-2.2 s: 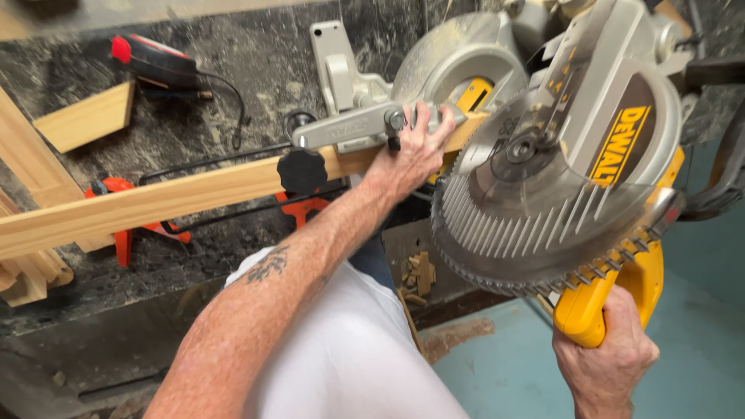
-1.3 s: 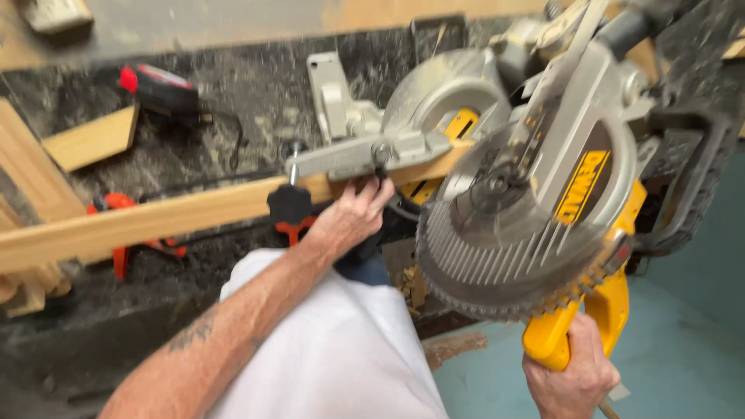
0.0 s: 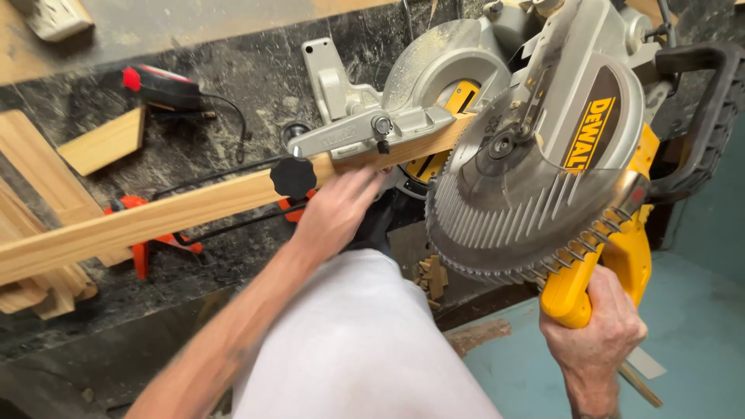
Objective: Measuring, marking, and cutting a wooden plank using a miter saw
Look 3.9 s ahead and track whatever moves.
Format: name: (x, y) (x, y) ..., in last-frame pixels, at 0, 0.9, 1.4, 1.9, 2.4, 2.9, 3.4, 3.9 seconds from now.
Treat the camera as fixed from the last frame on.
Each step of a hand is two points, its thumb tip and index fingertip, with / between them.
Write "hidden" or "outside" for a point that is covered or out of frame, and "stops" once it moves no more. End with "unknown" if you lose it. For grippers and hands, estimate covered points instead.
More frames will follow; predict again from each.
yellow and silver DeWalt miter saw: (541, 149) (541, 165) (539, 165) (543, 167) stops
silver hold-down clamp with black knob: (324, 144) (330, 141) (336, 156) (348, 155) (375, 169) (367, 163) (377, 167) (371, 163)
left hand: (361, 199)/(379, 177) (362, 126)/(346, 129) (369, 126)/(360, 120) (374, 125)/(367, 99) (376, 234)/(358, 201) (348, 247)/(383, 219) (363, 242)/(371, 181) (371, 230)/(347, 195)

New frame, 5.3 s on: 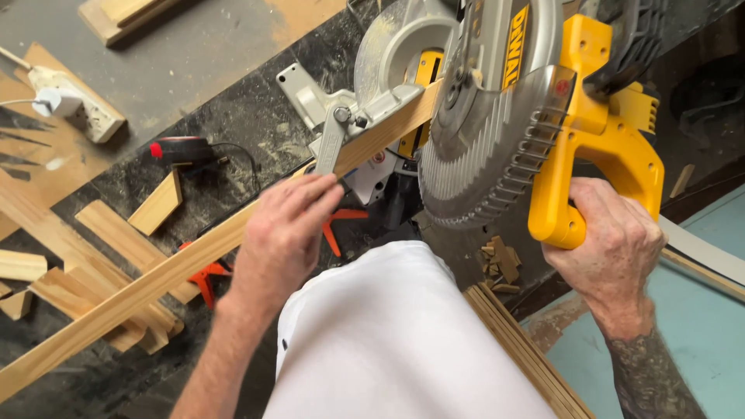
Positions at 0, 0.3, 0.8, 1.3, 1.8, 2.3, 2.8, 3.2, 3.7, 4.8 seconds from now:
silver hold-down clamp with black knob: (328, 154) (328, 157) (326, 152) (330, 151) (328, 154) (331, 150) (331, 151) (328, 153) (330, 151) (293, 163)
left hand: (316, 213)/(340, 188) (331, 221)/(323, 181) (314, 215)/(340, 188) (349, 168)/(344, 195) (366, 190)/(330, 181) (337, 184)/(320, 166) (328, 171)/(314, 160) (357, 193)/(330, 212) (353, 167)/(346, 195) (356, 191)/(310, 183)
right hand: (558, 214)/(561, 196) (557, 210)/(563, 194) (553, 209)/(561, 196) (562, 207)/(564, 193) (559, 210)/(564, 193) (564, 214)/(563, 193) (562, 210)/(562, 197) (561, 209)/(564, 196) (556, 212)/(563, 196) (563, 218)/(575, 219)

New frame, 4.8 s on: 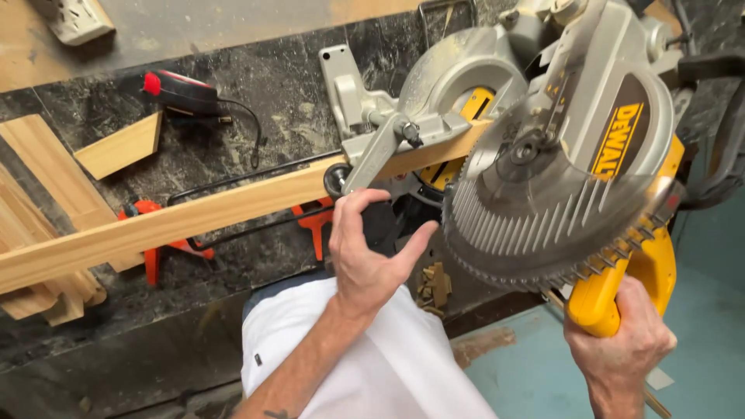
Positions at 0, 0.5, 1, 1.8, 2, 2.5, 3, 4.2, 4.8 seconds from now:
long wooden plank: (239, 203) (239, 203) (251, 200) (260, 201) (256, 201) (254, 199) (247, 201) (272, 194) (271, 198)
yellow and silver DeWalt miter saw: (561, 157) (564, 160) (557, 161) (565, 157) (560, 157) (557, 157) (561, 158) hidden (654, 106)
left hand: (430, 223)/(383, 198) (428, 236)/(402, 223) (428, 185)/(426, 183) (417, 166)/(431, 170) (407, 173)/(429, 166) (419, 181)/(438, 157) (420, 176)/(441, 153) (434, 177)/(458, 163) (429, 174)/(452, 159)

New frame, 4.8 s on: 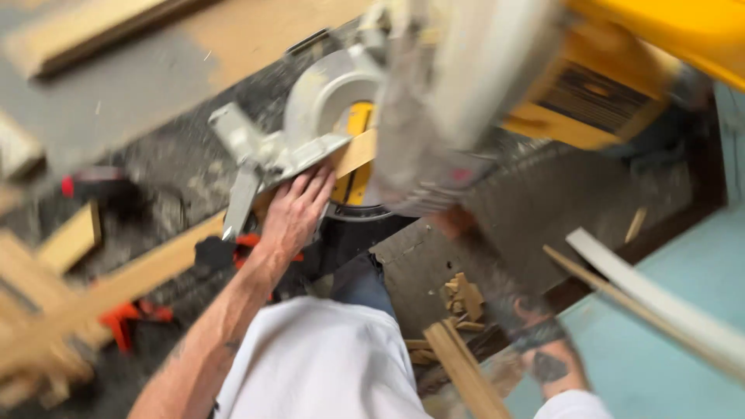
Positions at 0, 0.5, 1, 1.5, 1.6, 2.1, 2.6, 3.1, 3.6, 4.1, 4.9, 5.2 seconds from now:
long wooden plank: (186, 250) (188, 239) (200, 234) (199, 237) (196, 238) (182, 246) (181, 245) (174, 246) (151, 241) stops
yellow and silver DeWalt miter saw: (466, 93) (466, 93) (466, 93) (466, 93) (479, 49) (444, 111) (417, 141) (416, 141) (416, 144) (424, 141) stops
silver hold-down clamp with black knob: (237, 209) (237, 209) (237, 209) (237, 209) (237, 209) (237, 209) (237, 209) (237, 209) (237, 209) (195, 197) (198, 189) (188, 188)
left hand: (319, 191)/(333, 172) (320, 188)/(333, 164) (314, 192)/(331, 167) (310, 193)/(327, 167) (313, 192)/(327, 164) (317, 190)/(326, 163) (322, 192)/(331, 166) (319, 192)/(327, 166) (281, 275)/(288, 264) (198, 211)/(207, 239) (237, 235)/(209, 258) (231, 244)/(191, 220)
right hand: (403, 157)/(399, 162) (371, 157)/(358, 127) (372, 161)/(355, 130) (502, 343)/(444, 304) (565, 320)/(514, 272) (508, 270)/(541, 241) (421, 304)/(459, 260) (422, 301)/(461, 262) (425, 272)/(451, 273) (443, 276)/(459, 268) stops

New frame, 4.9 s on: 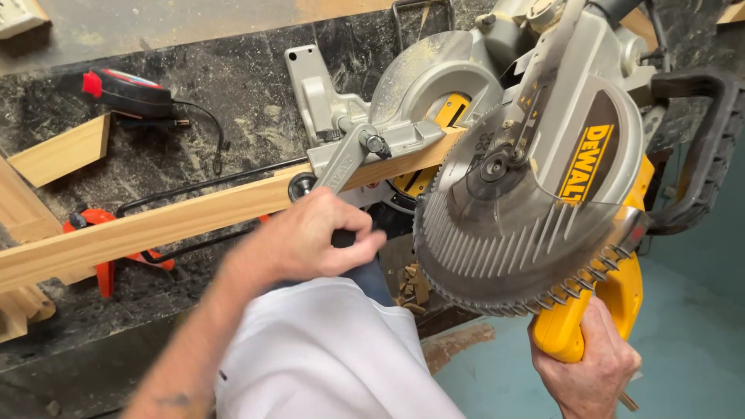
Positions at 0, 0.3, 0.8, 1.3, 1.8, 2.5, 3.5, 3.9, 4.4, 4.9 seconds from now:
long wooden plank: (233, 205) (233, 205) (233, 205) (233, 205) (233, 205) (233, 205) (204, 197) (213, 187) (198, 190) (220, 201)
yellow and silver DeWalt miter saw: (532, 175) (535, 177) (532, 175) (530, 176) (533, 176) (540, 179) (544, 183) (620, 171) (628, 141) (616, 123)
silver hold-down clamp with black knob: (339, 175) (341, 175) (338, 173) (336, 173) (339, 177) (350, 186) (335, 178) stops
left hand: (378, 240)/(341, 258) (380, 253)/(342, 215) (386, 257)/(364, 251) (370, 244)/(349, 257) (374, 210)/(348, 224) (382, 242)/(326, 227) (403, 137)/(394, 127) (405, 128)/(397, 117) (388, 131)/(380, 124) (409, 126)/(405, 114)
right hand: (545, 320)/(568, 316) (546, 320)/(567, 319) (544, 320)/(566, 317) (542, 321)/(566, 316) (544, 319)/(568, 325) (557, 324)/(570, 318) (577, 325)/(607, 310) outside outside (472, 203)/(494, 176)

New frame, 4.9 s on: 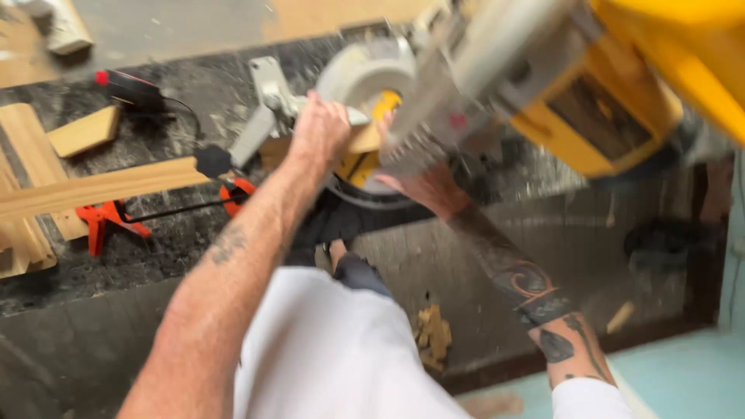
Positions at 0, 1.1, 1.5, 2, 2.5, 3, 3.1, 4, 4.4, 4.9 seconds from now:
long wooden plank: (180, 173) (154, 181) (172, 177) (180, 178) (170, 177) (168, 178) (160, 178) (171, 173) (184, 175) (203, 172)
silver hold-down clamp with black knob: (247, 140) (247, 140) (254, 129) (253, 134) (249, 132) (250, 130) (248, 128) (242, 125) (253, 136) (253, 136)
left hand: (338, 118)/(337, 110) (240, 183)/(165, 168) (214, 119)/(236, 166) (238, 137)/(219, 145) (256, 155)/(225, 136) (252, 166)/(237, 169) (248, 172)/(234, 171) (241, 158)/(226, 152) (314, 166)/(319, 153) (312, 167)/(317, 155)
right hand: (366, 166)/(379, 138) (349, 159)/(344, 107) (346, 156)/(340, 104) (346, 158)/(342, 108) (345, 157)/(340, 106) (341, 157)/(337, 107) (341, 156)/(336, 106) (342, 157)/(340, 105) (341, 149)/(338, 100) (400, 258)/(403, 222)

